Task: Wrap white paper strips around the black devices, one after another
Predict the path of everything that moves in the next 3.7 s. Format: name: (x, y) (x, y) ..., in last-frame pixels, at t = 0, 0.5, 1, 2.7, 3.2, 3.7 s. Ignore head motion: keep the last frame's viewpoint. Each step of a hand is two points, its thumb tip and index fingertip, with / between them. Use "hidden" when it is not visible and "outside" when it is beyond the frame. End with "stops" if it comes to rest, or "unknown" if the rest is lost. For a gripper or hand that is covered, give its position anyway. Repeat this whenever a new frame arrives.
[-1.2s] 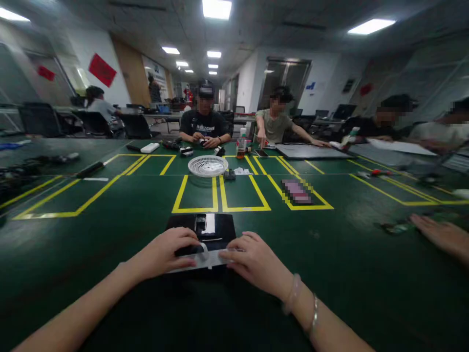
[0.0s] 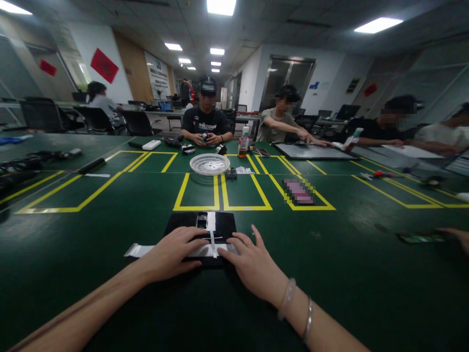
glossy black flat device: (199, 240) (199, 240) (160, 209) (49, 220) stops
white flat strip with tape tab: (190, 251) (188, 251) (152, 221) (69, 217) (70, 218) hidden
left hand: (194, 262)/(209, 244) (197, 270)/(205, 231) (166, 227)/(163, 204) (83, 212)/(60, 236) (91, 215)/(69, 231) unknown
right hand: (234, 258)/(218, 250) (238, 253)/(219, 238) (239, 248)/(224, 232) (235, 254)/(224, 244) stops

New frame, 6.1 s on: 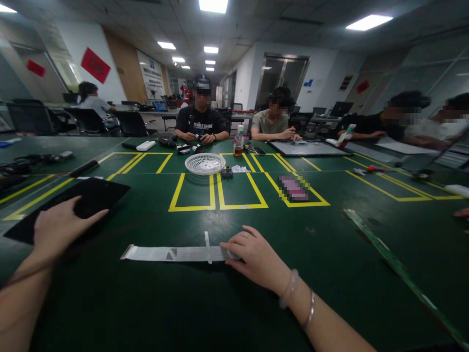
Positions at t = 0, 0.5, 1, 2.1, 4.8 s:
glossy black flat device: hidden (186, 225) (197, 238) stops
white flat strip with tape tab: (185, 254) (180, 262) (177, 273) (191, 248) hidden
right hand: (230, 261)/(220, 248) (228, 268)/(217, 255) (229, 268)/(215, 255) (230, 255)/(218, 248) (231, 254)/(242, 260)

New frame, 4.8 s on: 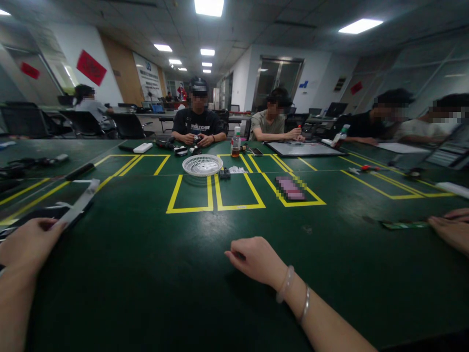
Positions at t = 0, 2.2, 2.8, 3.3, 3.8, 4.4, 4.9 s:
glossy black flat device: (40, 223) hidden (193, 234) (193, 239) stops
white flat strip with tape tab: hidden (178, 261) (174, 273) (173, 278) (184, 251) stops
right hand: (229, 254)/(240, 260) (229, 263)/(215, 254) (225, 268)/(216, 262) (224, 273)/(216, 265) (229, 249)/(221, 246) (237, 251)/(218, 245) (236, 257)/(214, 246)

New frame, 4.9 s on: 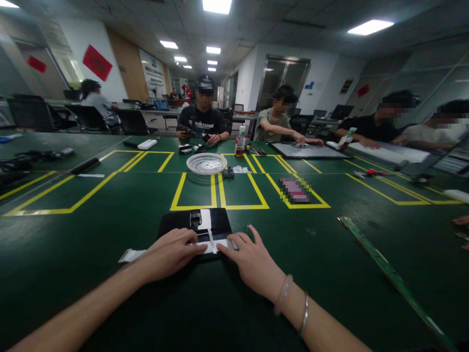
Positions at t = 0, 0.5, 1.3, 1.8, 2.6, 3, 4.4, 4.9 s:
glossy black flat device: (194, 236) (195, 236) (132, 230) (44, 222) (44, 222) (44, 222) (42, 220) (114, 192)
white flat strip with tape tab: (187, 250) (186, 250) hidden hidden (81, 204) (172, 250) (178, 254) (176, 258)
left hand: (192, 253)/(207, 247) (191, 261)/(199, 229) unknown
right hand: (239, 257)/(217, 245) (246, 245)/(225, 225) (240, 246)/(225, 229) (238, 247)/(223, 230) (237, 248)/(222, 232) (230, 261)/(220, 236) (231, 259)/(221, 249) (230, 261)/(220, 251)

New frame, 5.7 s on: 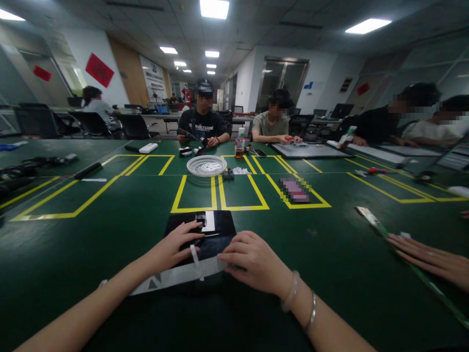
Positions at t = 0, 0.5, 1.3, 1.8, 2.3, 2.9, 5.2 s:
glossy black flat device: (199, 239) (199, 238) (199, 238) (199, 238) (199, 238) (128, 198) (54, 228)
white flat strip with tape tab: (169, 278) (188, 251) (187, 250) (188, 250) (187, 249) (115, 215) (93, 217)
left hand: (195, 248)/(204, 237) (191, 252)/(201, 244) (192, 250)/(200, 247) (195, 260)/(209, 248) (198, 264)/(207, 229) (131, 216)/(129, 203) (108, 211)/(118, 214)
right hand: (228, 267)/(218, 258) (236, 253)/(226, 247) (230, 259)/(219, 248) (225, 261)/(217, 247) (231, 249)/(221, 229) (236, 246)/(226, 231) (234, 253)/(227, 248)

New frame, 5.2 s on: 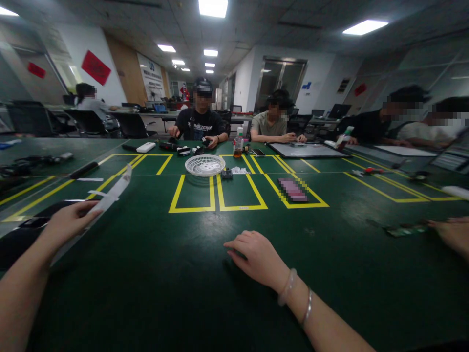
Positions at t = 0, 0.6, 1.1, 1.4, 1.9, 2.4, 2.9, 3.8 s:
glossy black flat device: (45, 228) (45, 228) (45, 228) (45, 228) (50, 227) (160, 209) (197, 241) (197, 241)
white flat strip with tape tab: (89, 217) (177, 265) (176, 264) (176, 265) (176, 266) (171, 269) (173, 282) (193, 254)
left hand: (104, 211)/(115, 214) (188, 265)/(196, 259) (163, 227)/(163, 218) (97, 219)/(78, 223) (92, 225)/(74, 252) (167, 229)/(163, 206) (192, 266)/(202, 234) (187, 258)/(199, 251)
right hand: (232, 253)/(226, 248) (227, 258)/(218, 251) (228, 263)/(219, 255) (228, 265)/(224, 260) (228, 265)/(225, 261) (224, 274)/(219, 267) (226, 280)/(216, 270) (237, 256)/(224, 251)

